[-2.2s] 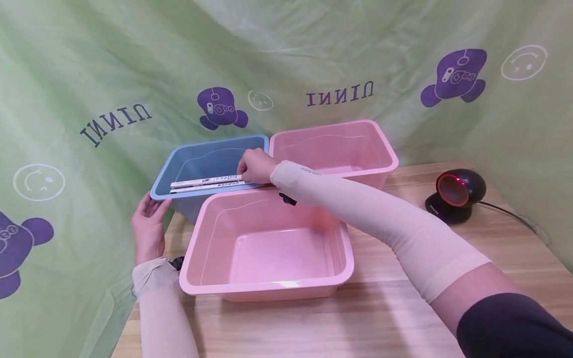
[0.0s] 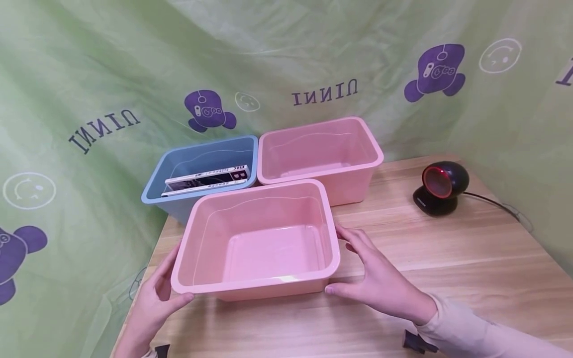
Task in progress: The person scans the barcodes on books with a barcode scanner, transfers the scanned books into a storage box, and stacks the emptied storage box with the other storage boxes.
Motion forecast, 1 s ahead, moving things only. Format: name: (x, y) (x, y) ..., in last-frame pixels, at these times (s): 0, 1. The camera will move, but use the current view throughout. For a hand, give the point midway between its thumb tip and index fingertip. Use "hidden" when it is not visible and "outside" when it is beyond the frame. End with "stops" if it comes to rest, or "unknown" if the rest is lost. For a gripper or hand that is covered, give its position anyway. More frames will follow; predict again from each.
pink plastic storage box: (257, 242) (266, 217)
left hand: (185, 271) (162, 254)
right hand: (327, 256) (366, 219)

